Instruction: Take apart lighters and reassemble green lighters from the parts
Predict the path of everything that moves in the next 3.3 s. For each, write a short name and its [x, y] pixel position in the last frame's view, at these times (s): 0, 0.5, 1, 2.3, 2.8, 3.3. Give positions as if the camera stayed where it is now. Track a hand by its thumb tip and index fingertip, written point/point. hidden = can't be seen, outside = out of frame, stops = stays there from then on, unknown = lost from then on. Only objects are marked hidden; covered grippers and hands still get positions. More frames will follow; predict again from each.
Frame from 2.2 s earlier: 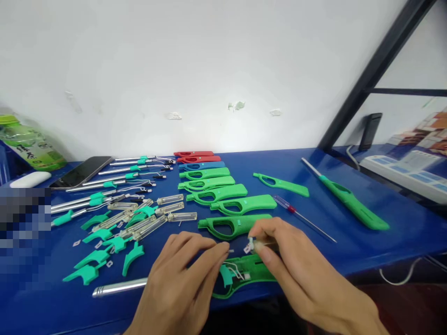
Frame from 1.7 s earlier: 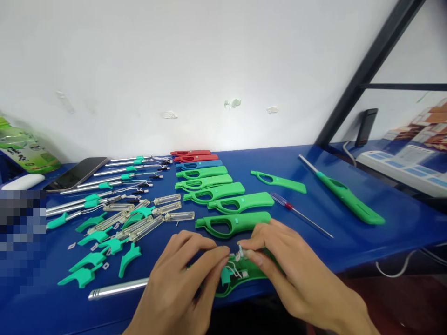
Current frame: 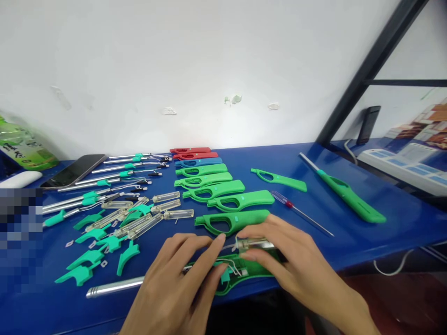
clear lighter fuel tank: [254, 245] [256, 254] [250, 260] [249, 259] [249, 259] [257, 257]
left hand: [211, 263]/[226, 243] [207, 271]/[221, 258] [207, 276]/[221, 262] unknown
right hand: [243, 251]/[238, 242] [247, 259]/[245, 255] [248, 265]/[243, 260] [253, 258]/[242, 254] [255, 265]/[240, 258] [255, 275]/[242, 269]

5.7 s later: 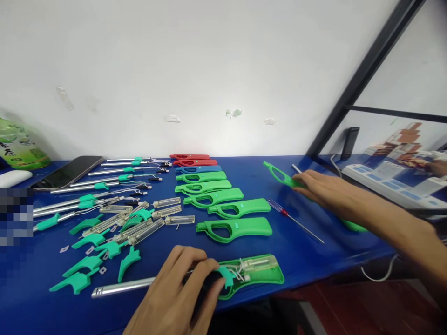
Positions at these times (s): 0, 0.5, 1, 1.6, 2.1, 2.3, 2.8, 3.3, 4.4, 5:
green lighter with metal nozzle: [229, 278] [232, 278] [222, 285] [213, 283] [214, 282] [214, 282] [213, 284] [210, 285] [212, 303] [204, 280]
green lighter cover half: [288, 179] [282, 222] [244, 267] [236, 275] [237, 275] [237, 275] [238, 277] [238, 277] [244, 295] [228, 272]
left hand: [210, 276]/[219, 271] [211, 274]/[220, 268] [190, 272]/[205, 260] [179, 283]/[200, 267] [178, 286]/[202, 270] [178, 285]/[202, 270] [174, 291]/[197, 264] [167, 289]/[188, 270] unknown
right hand: [295, 189]/[292, 184] [313, 243]/[283, 229] [261, 276]/[263, 266] [251, 279]/[255, 274] [252, 278]/[248, 266] [251, 280]/[247, 268] [259, 282]/[236, 252] [260, 284]/[240, 252] [262, 315]/[244, 271] [265, 271]/[236, 269]

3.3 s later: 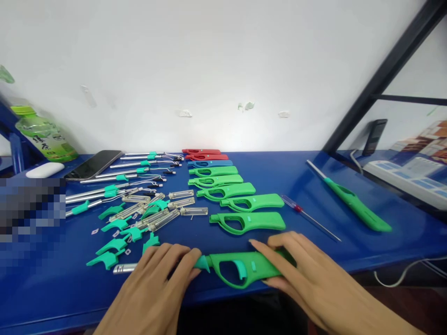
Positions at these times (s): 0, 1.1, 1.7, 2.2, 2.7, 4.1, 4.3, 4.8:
green lighter with metal nozzle: [227, 269] [228, 286] [221, 265] [261, 265] stops
green lighter cover half: [251, 266] [257, 282] [242, 260] hidden hidden hidden hidden hidden
red-handled screwdriver: [299, 209] [299, 209] [299, 209] [299, 209] [299, 209] [356, 255] [367, 258] [364, 254]
right hand: [272, 275]/[252, 243] [274, 303]/[256, 262] [278, 263]/[249, 258] [303, 247]/[285, 238] [319, 221]/[316, 221] [383, 262]/[413, 267] [404, 258]/[439, 269] [391, 257]/[428, 267]

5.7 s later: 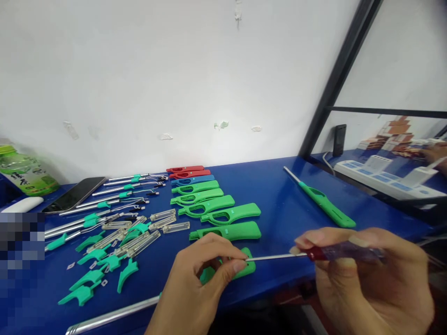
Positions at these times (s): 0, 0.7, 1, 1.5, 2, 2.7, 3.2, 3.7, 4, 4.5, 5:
green lighter with metal nozzle: [208, 275] [182, 285] [180, 285] [183, 279] [184, 278] [225, 267] [226, 268] [226, 268] [227, 269] [228, 269] [229, 266]
red-handled screwdriver: [316, 253] [281, 240] [275, 236] [277, 230] [272, 227] [263, 230] [265, 236] [263, 233] [260, 233] [259, 240] [258, 244]
left hand: [243, 259]/[249, 271] [246, 248]/[263, 235] [245, 248]/[258, 239] [251, 252]/[264, 239] [249, 261]/[265, 246] [235, 273]/[246, 251] [236, 279]/[243, 249] [235, 277]/[244, 248] [236, 277]/[244, 249] [236, 277]/[244, 253] [235, 277]/[242, 252]
right hand: [326, 250]/[350, 243] [285, 245]/[296, 227] [278, 242]/[283, 223] [279, 232]/[285, 204] [273, 231]/[271, 205] [252, 235]/[253, 217] [261, 228]/[262, 219] [258, 232]/[253, 210] [259, 230]/[253, 209] [270, 233]/[251, 217] [262, 231]/[249, 217]

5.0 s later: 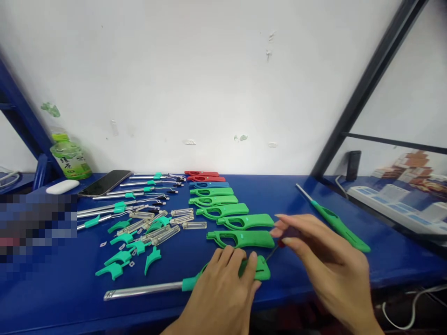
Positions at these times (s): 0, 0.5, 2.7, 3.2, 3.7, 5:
green lighter with metal nozzle: [243, 268] [241, 268] hidden hidden [314, 229] [314, 229]
red-handled screwdriver: [281, 243] [283, 241] hidden hidden hidden [293, 236]
green lighter casing half: [242, 239] [242, 239] [242, 239] [244, 238] [241, 236] [239, 263]

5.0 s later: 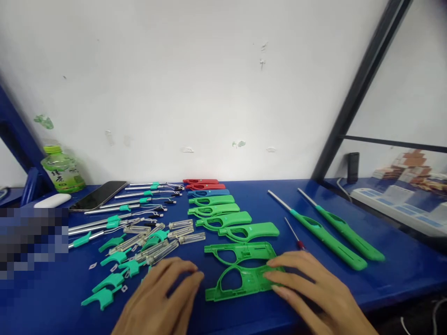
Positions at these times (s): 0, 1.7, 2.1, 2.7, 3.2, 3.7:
green lighter casing half: [244, 281] [282, 210] [279, 219] stops
green lighter casing half: [242, 252] [242, 252] [242, 254] [243, 278] stops
metal nozzle tube with wires: [87, 239] [76, 231] [95, 236] [139, 278] [151, 282] [144, 293]
left hand: [187, 282]/[203, 276] [75, 225]/[78, 224] [94, 244]/[108, 224] [156, 277]/[168, 256] [156, 280]/[178, 266] [158, 279]/[177, 276]
right hand: [276, 287]/[264, 279] [285, 215]/[292, 213] [267, 259]/[263, 252] [259, 285]/[258, 291] stops

